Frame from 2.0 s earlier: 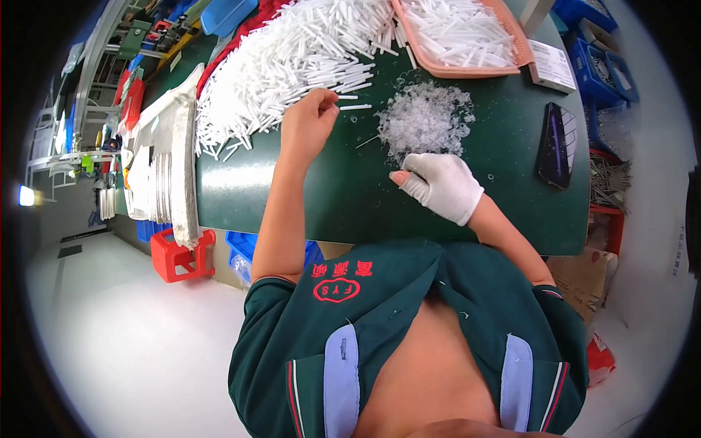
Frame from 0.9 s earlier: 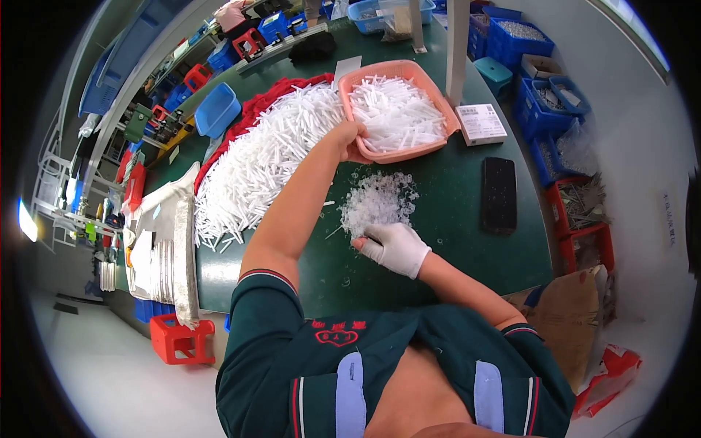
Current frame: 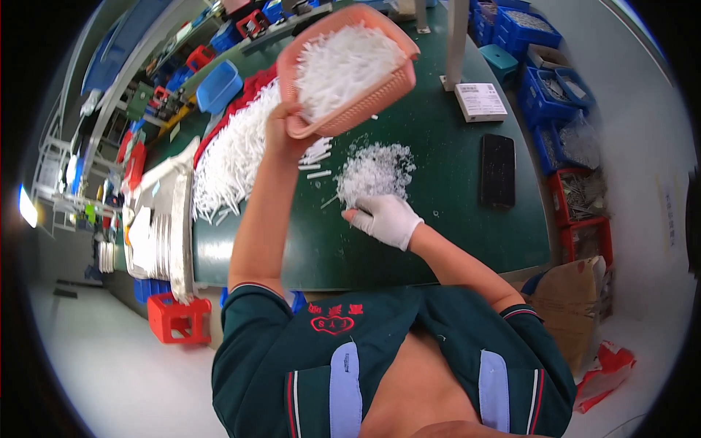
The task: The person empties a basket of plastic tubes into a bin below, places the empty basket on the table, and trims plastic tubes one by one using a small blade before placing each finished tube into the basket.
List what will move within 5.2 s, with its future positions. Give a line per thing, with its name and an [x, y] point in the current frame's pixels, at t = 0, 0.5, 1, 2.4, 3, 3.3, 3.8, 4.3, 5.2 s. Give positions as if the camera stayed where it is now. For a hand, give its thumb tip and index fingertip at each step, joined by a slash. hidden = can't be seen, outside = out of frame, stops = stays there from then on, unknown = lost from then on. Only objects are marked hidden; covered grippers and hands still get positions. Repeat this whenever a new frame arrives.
pink plastic basket: [347, 70] [204, 319] [256, 356] hidden hidden hidden hidden [272, 219] [184, 281]
batch of white plastic tubes: [345, 68] [204, 317] [258, 352] hidden hidden hidden [316, 201] hidden hidden
left hand: [299, 103]/[318, 85] [180, 341]/[177, 321] [261, 359]/[247, 348] [325, 198]/[316, 200] [330, 198]/[321, 203] [331, 198]/[322, 204] [326, 201]/[318, 209] [293, 204]/[285, 214] [222, 320]/[207, 314]
right hand: [348, 214]/[362, 214] [329, 225]/[341, 213] [297, 243]/[298, 229] [322, 258]/[310, 236] [317, 263]/[310, 238] [319, 263]/[311, 238] [318, 259]/[310, 236] [312, 253]/[302, 234] [289, 293]/[241, 278]

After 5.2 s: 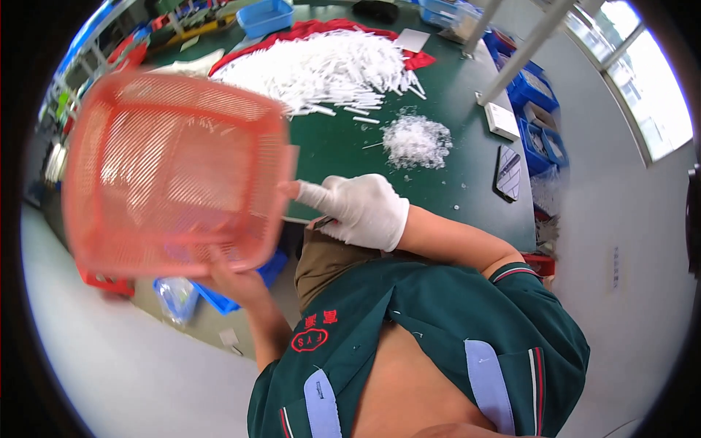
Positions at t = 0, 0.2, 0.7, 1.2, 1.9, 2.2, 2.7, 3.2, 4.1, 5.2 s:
pink plastic basket: [177, 173] [303, 98] [463, 77] [448, 83] stops
small red-handled blade: hidden hidden hidden hidden [430, 158] [445, 175] [435, 157] [423, 136] stops
white plastic tube: hidden hidden [328, 110] [328, 110] [362, 123] [370, 118] [383, 110] [407, 139] [410, 139] [390, 122]
left hand: [211, 243]/[182, 235] [280, 162]/[250, 139] [403, 72]/[398, 77] [332, 103]/[337, 107] [354, 123]/[359, 117] [355, 132]/[361, 126] [385, 121]/[385, 111] [404, 150]/[408, 138] [403, 148]/[409, 138] [390, 123]/[390, 115]
right hand: [323, 222]/[286, 180] [372, 182]/[365, 143] [459, 114]/[465, 108] [451, 122]/[458, 115] [415, 156]/[425, 160] [429, 177]/[437, 182] [404, 134]/[403, 138] [413, 137]/[423, 138] [412, 138]/[424, 148] [413, 138]/[419, 140]

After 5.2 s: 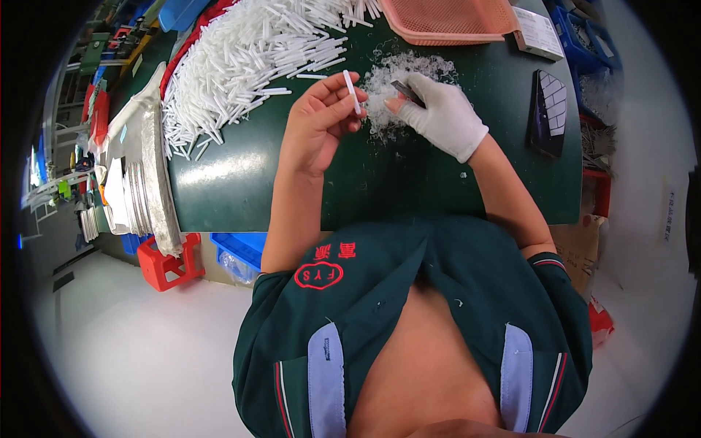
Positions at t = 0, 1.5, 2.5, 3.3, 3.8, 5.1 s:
small red-handled blade: [407, 93] [465, 88] [417, 95] [411, 86] [400, 105] [402, 114]
white plastic tube: [352, 92] [438, 24] hidden hidden hidden hidden
white plastic tube: hidden [311, 80] [395, 96] [360, 102] [357, 102] [368, 98]
left hand: [350, 96]/[353, 75] [307, 84]/[310, 71] [385, 117]/[391, 98] [360, 107]/[358, 73] [350, 98]/[348, 93] [355, 98]/[350, 95]
right hand: [391, 102]/[406, 95] [450, 17]/[453, 29] [393, 102]/[398, 95] [402, 96]/[412, 85] [380, 118]/[398, 113] [378, 120]/[394, 116]

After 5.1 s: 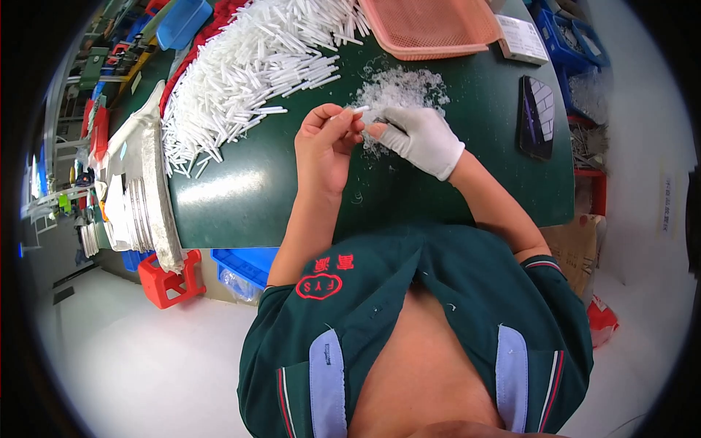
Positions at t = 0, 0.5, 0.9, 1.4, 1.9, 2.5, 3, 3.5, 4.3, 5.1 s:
small red-handled blade: [392, 125] [412, 139] [449, 121] [426, 86] [403, 108] [395, 114] [395, 114] [392, 112] [394, 119] [441, 50]
white plastic tube: [357, 111] [339, 121] [359, 69] [407, 17] stops
white plastic tube: hidden hidden hidden [299, 110] [314, 106] [340, 107] [369, 113] [371, 112] [363, 112] [424, 25]
left hand: [346, 112]/[342, 109] [354, 116]/[342, 108] [296, 113]/[290, 100] [285, 108]/[295, 97] [305, 114]/[310, 103] [339, 112]/[341, 82] [354, 117]/[349, 114] [356, 117]/[351, 116] [351, 117]/[343, 114] [323, 83]/[327, 77]
right hand: [369, 131]/[385, 128] [376, 122]/[376, 117] [407, 67]/[412, 72] [400, 90]/[405, 86] [388, 117]/[398, 106] [381, 126]/[390, 113] [374, 119]/[387, 115] [375, 116]/[388, 114] [375, 130]/[382, 121] [415, 49]/[422, 51]

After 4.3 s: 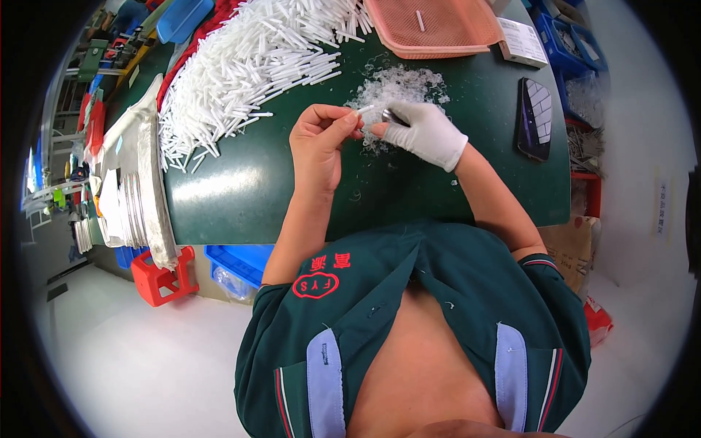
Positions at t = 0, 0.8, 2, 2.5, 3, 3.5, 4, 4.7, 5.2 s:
small red-handled blade: [394, 118] [442, 51] [391, 110] [390, 110] [389, 111] hidden hidden [426, 153] [429, 152]
white plastic tube: [363, 111] [426, 25] stops
white plastic tube: hidden [333, 77] hidden [374, 110] [373, 112] [364, 119] [377, 110] [368, 101] [351, 83]
left hand: [351, 115]/[344, 112] [323, 81]/[326, 75] unknown
right hand: [375, 128]/[381, 121] [417, 50]/[424, 51] [374, 118]/[394, 113] [374, 116]/[395, 113] [374, 117]/[396, 117] [371, 128]/[390, 123] [396, 98]/[401, 101] [394, 94]/[396, 106] [385, 101]/[395, 109]

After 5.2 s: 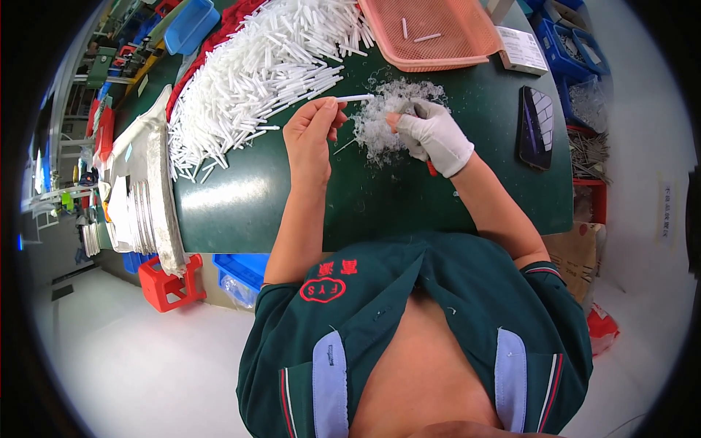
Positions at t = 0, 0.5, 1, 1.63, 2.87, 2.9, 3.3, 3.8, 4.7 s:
small red-handled blade: [430, 165] [401, 130] [395, 131] [388, 121] hidden hidden hidden [407, 121] [377, 137]
white plastic tube: [354, 99] [428, 58] hidden hidden hidden hidden hidden hidden hidden
white plastic tube: hidden hidden [326, 92] [371, 114] [371, 127] [370, 127] [351, 133] [341, 129] [363, 129]
left hand: [329, 101]/[342, 100] [378, 53]/[374, 45] [311, 98]/[315, 91] [367, 132]/[371, 111] [360, 137]/[359, 118] [357, 136]/[357, 118] [344, 149]/[338, 129] [346, 148]/[343, 124] [372, 148]/[368, 120]
right hand: [387, 116]/[397, 123] [376, 131]/[390, 136] [374, 144]/[380, 142] [381, 128]/[392, 124] [385, 123]/[386, 125] [385, 122]/[387, 124] [407, 94]/[403, 109] [398, 129]/[405, 114] [372, 148]/[379, 133]

